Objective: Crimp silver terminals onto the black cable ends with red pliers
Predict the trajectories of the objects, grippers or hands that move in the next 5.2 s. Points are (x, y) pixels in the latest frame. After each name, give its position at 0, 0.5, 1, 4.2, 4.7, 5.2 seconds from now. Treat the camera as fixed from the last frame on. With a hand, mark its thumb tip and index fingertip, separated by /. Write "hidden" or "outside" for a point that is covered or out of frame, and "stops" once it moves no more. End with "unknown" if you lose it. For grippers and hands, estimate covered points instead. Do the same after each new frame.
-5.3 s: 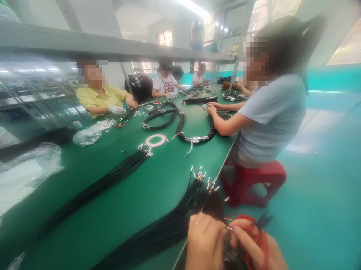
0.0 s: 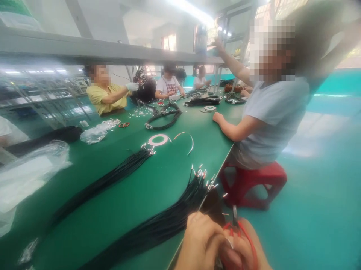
red-handled pliers: (237, 229) (226, 208) (221, 198) hidden hidden hidden
black cable with silver terminal: (225, 236) (221, 229) (218, 235) (217, 231) (218, 238) (219, 237)
left hand: (218, 233)/(223, 244) (215, 227)/(220, 233) (211, 234)/(215, 238) (210, 227)/(215, 237) (212, 231)/(216, 243) (212, 229)/(215, 227)

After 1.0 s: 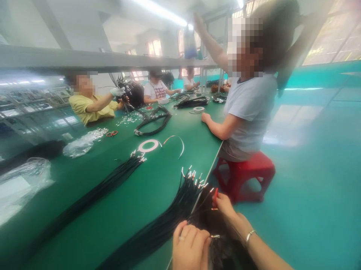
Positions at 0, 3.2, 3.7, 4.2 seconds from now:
left hand: (204, 237)/(209, 240) (202, 230)/(208, 239) (204, 234)/(209, 245) (205, 231)/(209, 228)

